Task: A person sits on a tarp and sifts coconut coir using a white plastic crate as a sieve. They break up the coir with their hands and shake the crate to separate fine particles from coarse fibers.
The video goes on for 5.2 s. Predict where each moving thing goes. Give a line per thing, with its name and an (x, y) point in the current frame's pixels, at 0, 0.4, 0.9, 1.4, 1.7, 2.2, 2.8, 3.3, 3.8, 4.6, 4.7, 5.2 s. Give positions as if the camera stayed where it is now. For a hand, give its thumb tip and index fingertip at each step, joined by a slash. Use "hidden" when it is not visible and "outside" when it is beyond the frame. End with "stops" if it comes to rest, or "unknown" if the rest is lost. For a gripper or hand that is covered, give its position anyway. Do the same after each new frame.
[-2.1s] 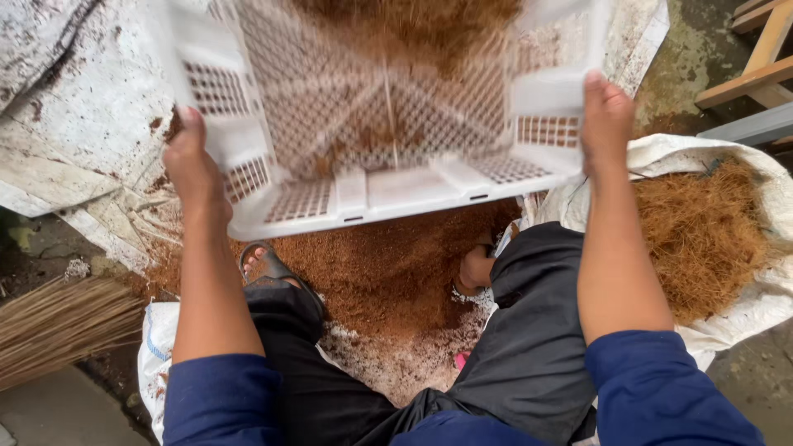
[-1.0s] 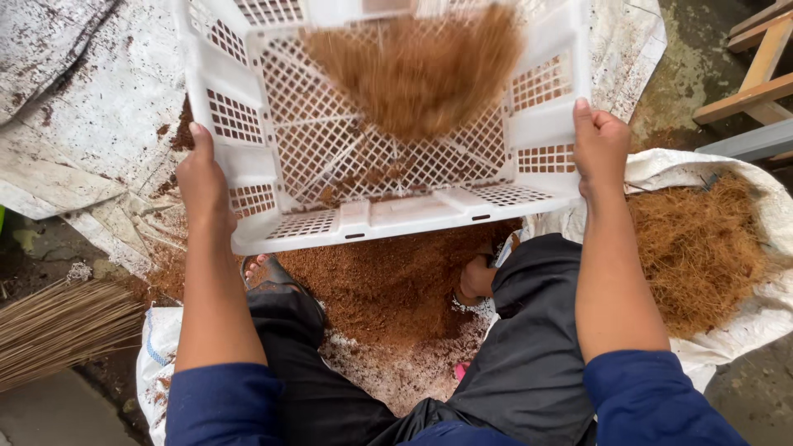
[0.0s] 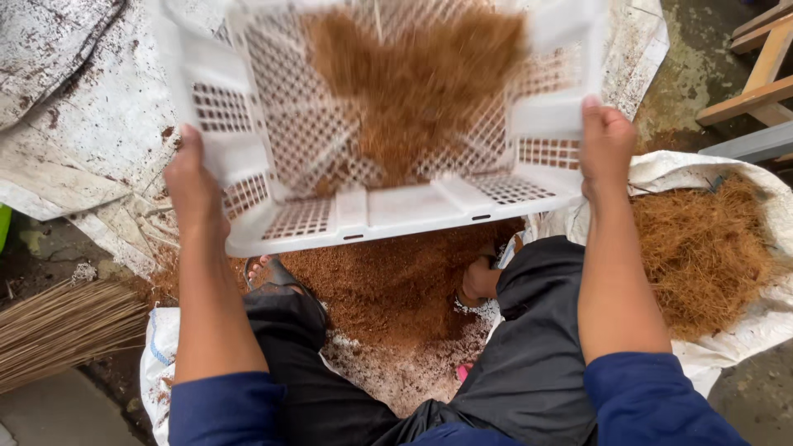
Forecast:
white plastic crate: (387, 105) (382, 94) (387, 112) (387, 111) (385, 109) (395, 106) (384, 123) (388, 100) (382, 105) (381, 120) (377, 126) (378, 130)
clump of coarse coir fiber: (411, 77) (394, 50) (392, 66) (383, 64) (380, 78) (377, 82) (447, 127) (452, 67) (452, 64) (425, 81) (421, 86) (417, 98)
left hand: (188, 134)/(224, 147) (178, 120)/(214, 129) (193, 138)/(227, 149) (204, 138)/(232, 150) (195, 133)/(228, 146) (202, 134)/(236, 148) (210, 145)/(226, 153) (185, 124)/(222, 139) (184, 125)/(217, 133) (202, 133)/(233, 172) (207, 140)/(229, 181) (241, 140)/(249, 190)
right hand: (589, 104)/(577, 124) (597, 104)/(582, 123) (579, 106)/(568, 127) (575, 111)/(563, 131) (578, 111)/(563, 128) (593, 112)/(581, 122) (558, 132)/(544, 142) (590, 98)/(581, 115) (574, 95)/(567, 119) (547, 127)/(550, 151) (536, 129)/(540, 156) (383, 207)/(403, 216)

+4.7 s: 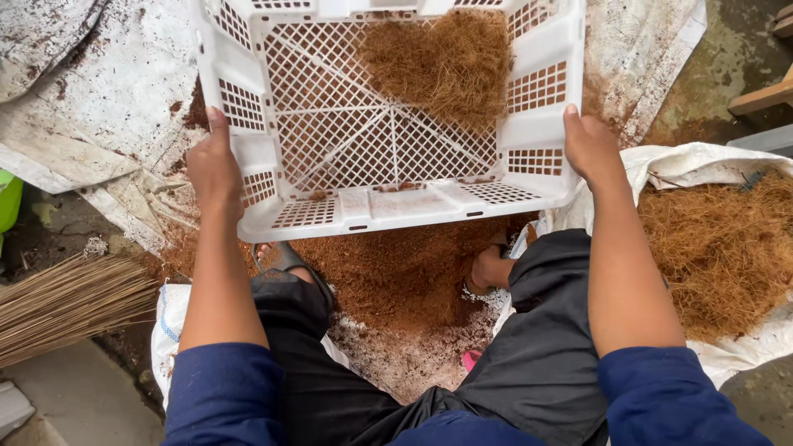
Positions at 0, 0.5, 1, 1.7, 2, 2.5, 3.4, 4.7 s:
white plastic crate: (392, 107) (393, 111) (392, 125) (392, 128) (389, 132) (386, 128) (384, 130) (394, 108)
clump of coarse coir fiber: (440, 64) (436, 77) (428, 104) (424, 106) (422, 109) (417, 110) (415, 117) (392, 70)
left hand: (215, 118)/(238, 161) (250, 119)/(258, 172) (258, 119)/(260, 172) (258, 121)/(271, 169) (260, 123)/(270, 171) (261, 120)/(276, 162) (266, 123)/(280, 169) (201, 112)/(203, 155)
right hand: (561, 113)/(563, 142) (394, 191)/(415, 201) (374, 208)/(386, 213) (374, 172)/(397, 187) (379, 190)/(393, 203) (348, 179)/(338, 170) (314, 129)/(325, 146) (587, 118)/(574, 136)

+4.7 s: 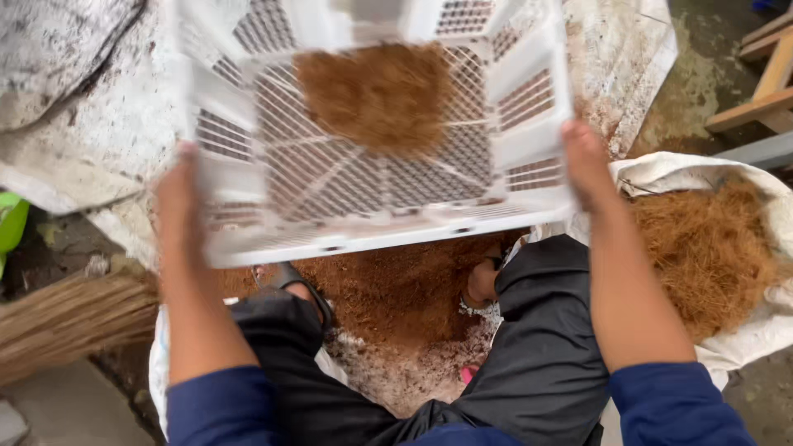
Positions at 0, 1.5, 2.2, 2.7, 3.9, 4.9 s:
white plastic crate: (382, 128) (388, 115) (350, 132) (348, 123) (349, 130) (373, 132)
clump of coarse coir fiber: (378, 94) (409, 58) (378, 111) (322, 120) (304, 147) (350, 85)
left hand: (204, 139)/(204, 179) (202, 142)/(240, 157) (235, 162)/(231, 185) (253, 165)/(250, 195) (241, 152)/(245, 191) (173, 167)/(183, 215)
right hand: (559, 129)/(550, 146) (582, 107)/(567, 123) (480, 122)/(506, 106) (347, 140)/(363, 106) (486, 156)/(498, 168) (568, 128)/(572, 157)

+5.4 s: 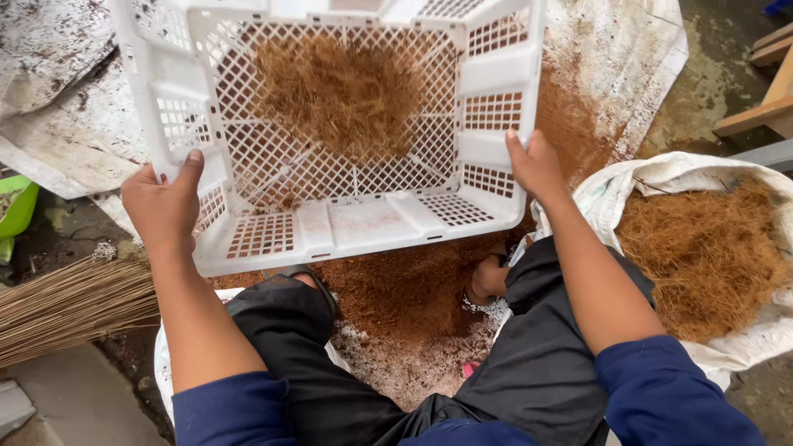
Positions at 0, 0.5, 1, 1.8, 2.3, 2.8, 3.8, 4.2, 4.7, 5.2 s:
white plastic crate: (344, 121) (340, 128) (353, 119) (348, 123) (322, 143) (356, 124) (366, 149) stops
clump of coarse coir fiber: (339, 94) (327, 112) (246, 95) (381, 89) (735, 151) (744, 240) hidden hidden hidden hidden
white sack with blue stripe: (166, 359) (166, 359) (166, 359) (166, 359) (166, 359) (166, 359) (166, 359) (166, 359) (166, 359) (236, 396)
left hand: (199, 159)/(195, 179) (224, 168)/(218, 187) (217, 158)/(225, 183) (239, 163)/(227, 183) (191, 158)/(175, 170) (302, 139)/(250, 122) (602, 193)/(596, 206) (584, 198)/(577, 201) (448, 243)/(444, 255) (219, 397)/(149, 408)
right hand: (511, 138)/(518, 156) (344, 163)/(397, 107) (236, 131)/(214, 90) (391, 95)/(400, 65) (721, 181)/(746, 151) (704, 254)/(747, 221) (679, 286)/(695, 262) (725, 274)/(759, 245) (579, 157)/(577, 162) (224, 334)/(227, 323)

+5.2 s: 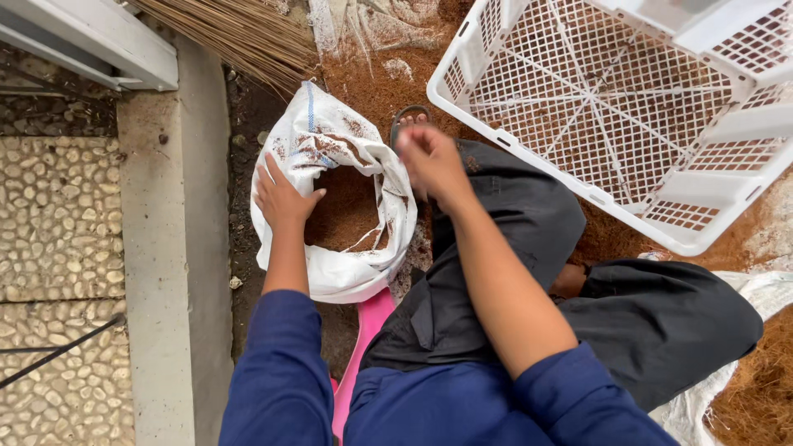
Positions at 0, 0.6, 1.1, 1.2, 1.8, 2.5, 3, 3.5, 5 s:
white sack with blue stripe: (335, 204) (324, 176) (327, 179) (326, 181) (331, 169) (327, 183) (341, 197) (324, 202) (333, 202)
left hand: (323, 195)/(271, 159) (231, 110)/(249, 107) (279, 173)/(278, 130) (306, 183)/(269, 131) (246, 138)/(244, 134) (326, 171)/(347, 124) (331, 206)/(336, 206) (340, 209)/(355, 163) (331, 280)/(331, 242)
right hand: (402, 143)/(404, 137) (371, 170)/(392, 142) (416, 152)/(412, 137) (417, 156)/(417, 128) (386, 150)/(407, 124) (382, 151)/(379, 149) (367, 194)/(356, 149) (372, 183)/(371, 180) (375, 237)/(381, 203)

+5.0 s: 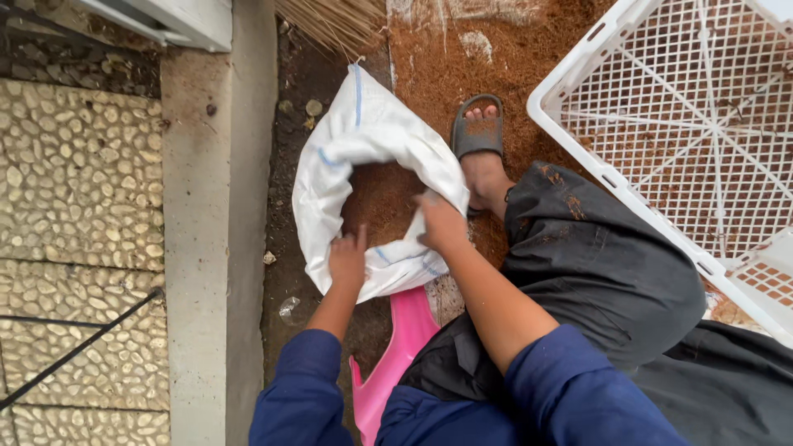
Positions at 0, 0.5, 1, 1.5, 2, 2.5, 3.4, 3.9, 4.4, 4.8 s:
white plastic crate: (694, 124) (694, 124) (694, 124) (694, 124) (694, 124) (694, 124) outside outside stops
white sack with blue stripe: (375, 192) (383, 199) (379, 193) (391, 200) (411, 88) (599, 110) outside outside (766, 167) (774, 187)
left hand: (362, 273)/(366, 233) (357, 261)/(371, 244) (363, 231)/(363, 202) (336, 151)/(336, 153) outside unknown
right hand: (417, 239)/(429, 204) (423, 194)/(448, 166) (421, 192)/(422, 174) (415, 191)/(433, 175) (466, 134)/(495, 87) (780, 139)/outside (792, 289)/outside outside outside/(785, 185) outside

